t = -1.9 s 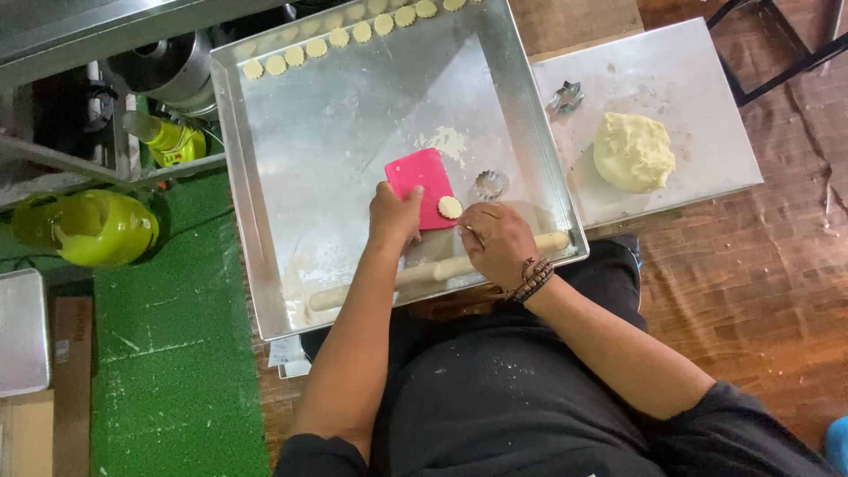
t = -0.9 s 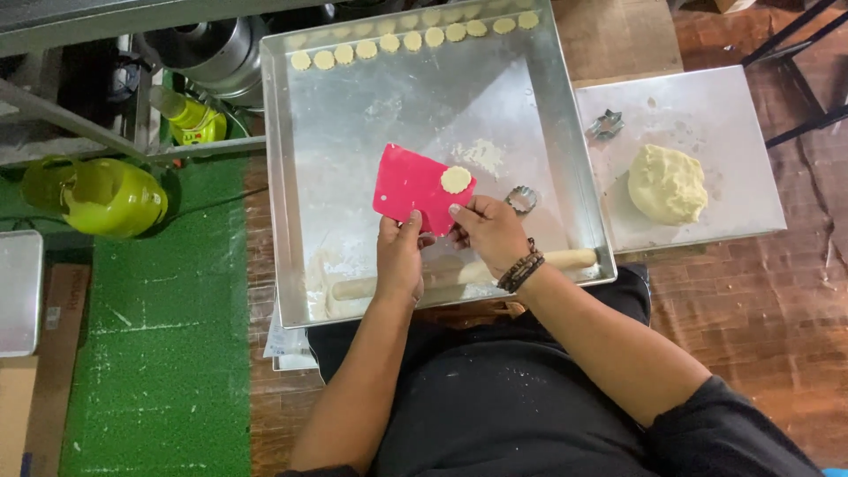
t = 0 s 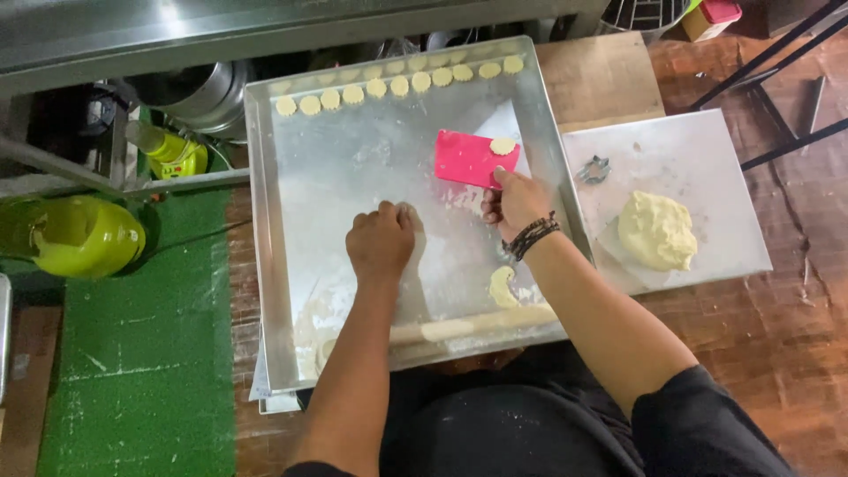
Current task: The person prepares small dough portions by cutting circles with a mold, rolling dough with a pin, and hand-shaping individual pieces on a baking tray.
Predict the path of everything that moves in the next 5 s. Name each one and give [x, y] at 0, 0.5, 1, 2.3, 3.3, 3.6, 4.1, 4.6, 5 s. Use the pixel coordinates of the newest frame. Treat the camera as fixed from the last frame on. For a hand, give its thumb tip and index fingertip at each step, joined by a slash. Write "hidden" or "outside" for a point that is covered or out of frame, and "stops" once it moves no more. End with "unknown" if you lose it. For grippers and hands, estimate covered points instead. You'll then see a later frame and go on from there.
pink plastic dough scraper: [474, 159] [488, 121] [488, 125] [489, 110] [483, 102] [481, 114] [475, 116] [476, 127] [478, 118]
scalloped dough round: [502, 146] [519, 108] [515, 102] [519, 92] stops
right hand: [498, 170]/[494, 179] [510, 128]/[506, 135] [510, 130]/[510, 138] [510, 118]/[505, 125] [508, 108]/[508, 117] [507, 111]/[511, 118] [503, 115]/[502, 125] stops

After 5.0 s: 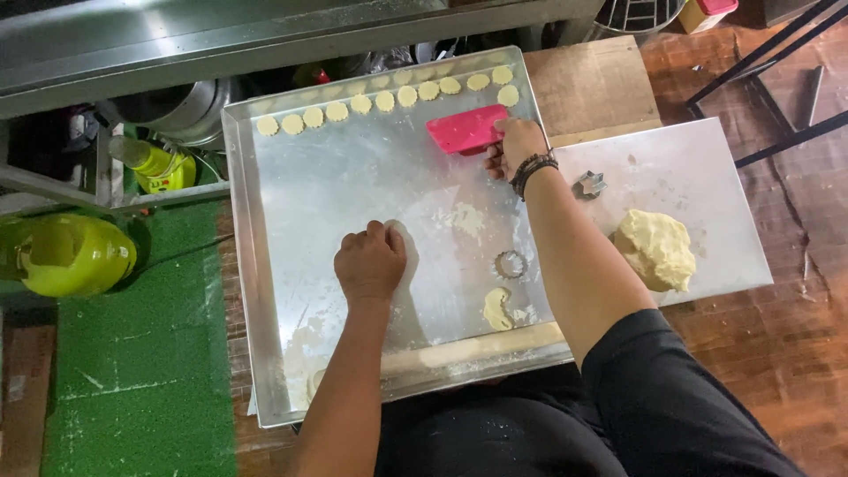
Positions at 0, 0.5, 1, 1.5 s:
pink plastic dough scraper: [468, 129] [430, 195] [427, 244] [426, 248]
left hand: [389, 232]/[379, 245] [385, 226]/[379, 244] [386, 224]/[376, 239] [412, 237]/[380, 241]
right hand: [495, 125]/[496, 136] [459, 190]/[465, 204] [475, 284]/[480, 291] [488, 303]/[490, 290]

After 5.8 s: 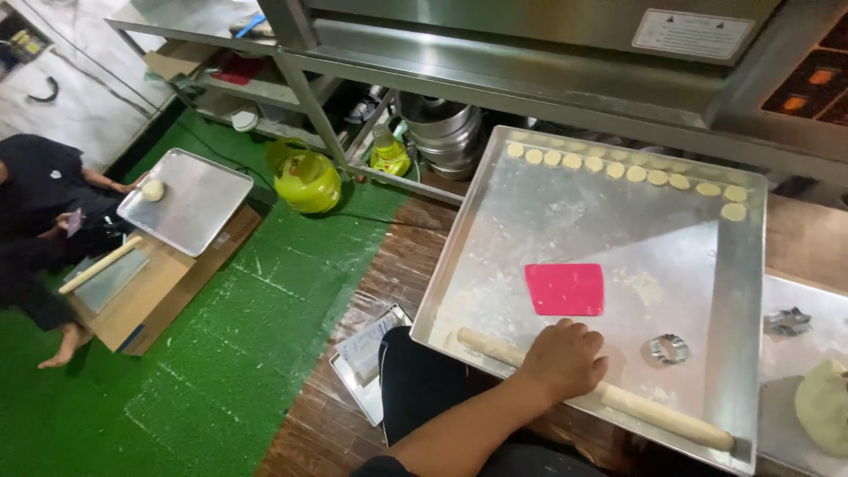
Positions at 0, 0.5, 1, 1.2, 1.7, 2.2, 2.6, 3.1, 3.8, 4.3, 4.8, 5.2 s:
small piece of dough: hidden hidden hidden [698, 357] [677, 356] [656, 356] [640, 355] [613, 348] [623, 350] [619, 362] [620, 353] [623, 364]
left hand: [603, 360]/[588, 349] [604, 360]/[586, 347] [602, 349]/[583, 350] [647, 354]/[639, 321] [624, 332]/[629, 353] [667, 386]/[689, 334] [632, 375]/[646, 341] [624, 358]/[621, 347] [624, 366]/[623, 331] [623, 354]/[628, 346] [616, 341]/[620, 342] [625, 375]/[628, 365]

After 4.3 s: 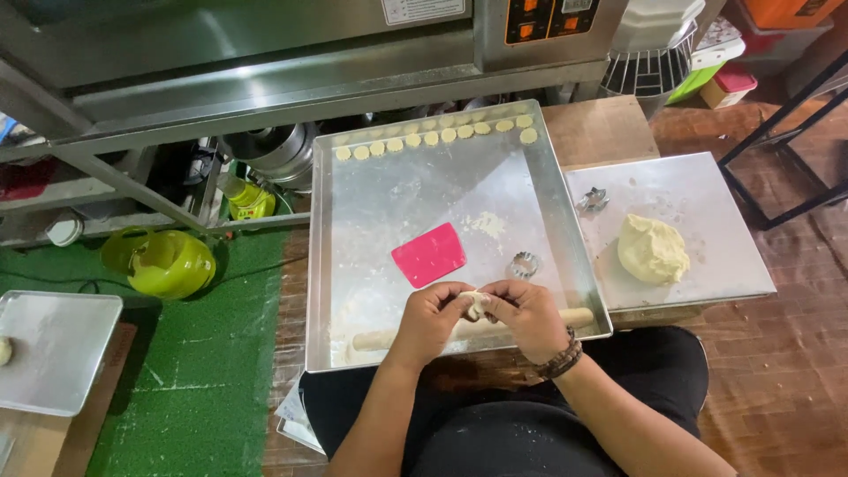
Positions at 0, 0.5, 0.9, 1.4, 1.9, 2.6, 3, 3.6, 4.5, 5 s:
left hand: [473, 297]/[476, 288] [463, 289]/[468, 288] [478, 314]/[480, 304] [480, 302]/[477, 289] [463, 285]/[468, 293] [468, 299]/[466, 281] [467, 304]/[464, 299] [489, 322]/[480, 296] [478, 313]/[483, 300] [470, 304]/[471, 297]
right hand: [478, 292]/[478, 297] [479, 299]/[479, 290] [478, 303]/[482, 295] [480, 301]/[481, 295] [467, 309]/[466, 286] [482, 294]/[479, 283] [478, 308]/[473, 301] [490, 311]/[490, 303] [483, 307]/[485, 294] [483, 301]/[483, 291]

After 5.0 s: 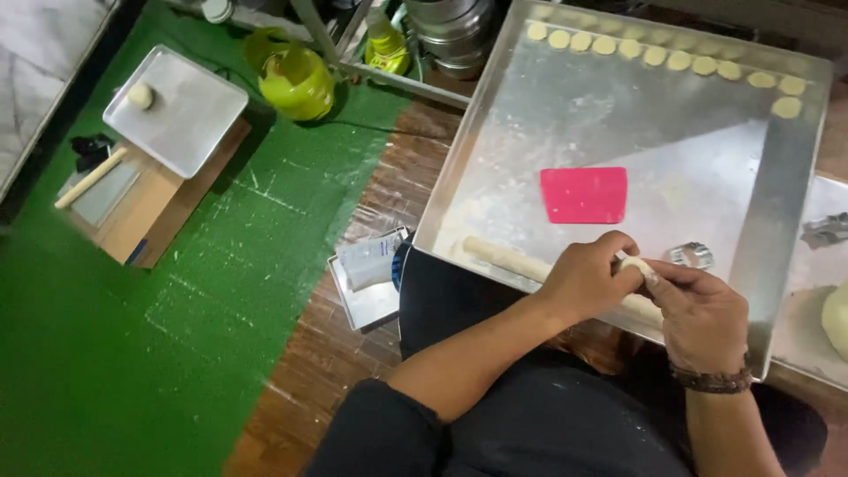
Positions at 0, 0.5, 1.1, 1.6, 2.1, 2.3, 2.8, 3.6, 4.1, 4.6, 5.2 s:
small piece of dough: [635, 268] [640, 274] [652, 276] [631, 263] [632, 273] [652, 266] [628, 275] [631, 280] [628, 282] [632, 270] [611, 261]
left hand: [635, 271]/[632, 262] [625, 276]/[648, 261] [624, 288]/[663, 255] [639, 272]/[633, 255] [638, 282]/[636, 262] [643, 279]/[650, 250] [624, 266]/[630, 262] [624, 289]/[636, 267] [624, 271]/[626, 270] [640, 288]/[642, 265] [612, 272]/[615, 264]
right hand: [646, 273]/[649, 264] [647, 274]/[658, 264] [657, 265]/[673, 261] [653, 273]/[652, 250] [639, 271]/[645, 257] [660, 264]/[664, 254] [638, 270]/[647, 263] [635, 278]/[644, 269] [629, 284]/[638, 271] [629, 276]/[639, 274] [617, 290]/[633, 262]

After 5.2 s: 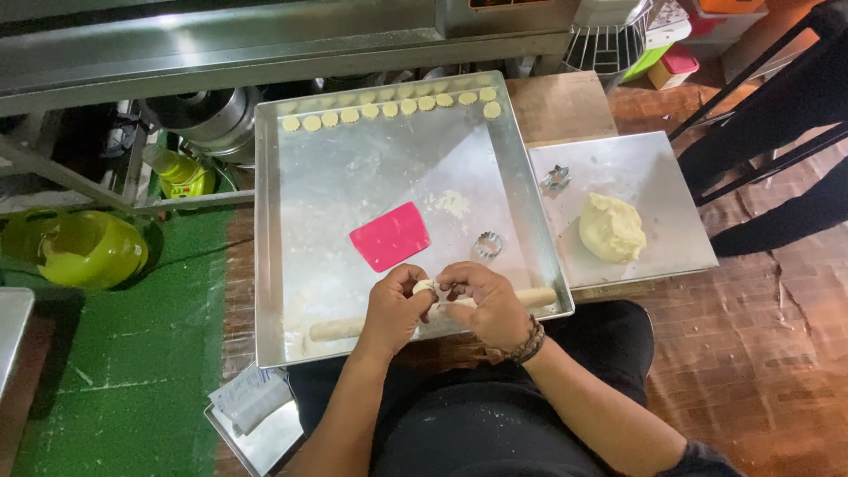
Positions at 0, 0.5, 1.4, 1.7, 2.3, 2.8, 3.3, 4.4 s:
left hand: [431, 295]/[429, 288] [437, 286]/[442, 285] [427, 281]/[436, 282] [434, 283]/[443, 281] [437, 260]/[444, 238] [483, 301]/[476, 227] [529, 349]/[510, 242] [429, 320]/[485, 240]
right hand: [439, 309]/[438, 280] [439, 297]/[437, 284] [434, 304]/[436, 278] [436, 294]/[438, 281] [449, 257]/[429, 256] [439, 297]/[434, 237] [500, 228]/[444, 190] [525, 235]/[488, 216]

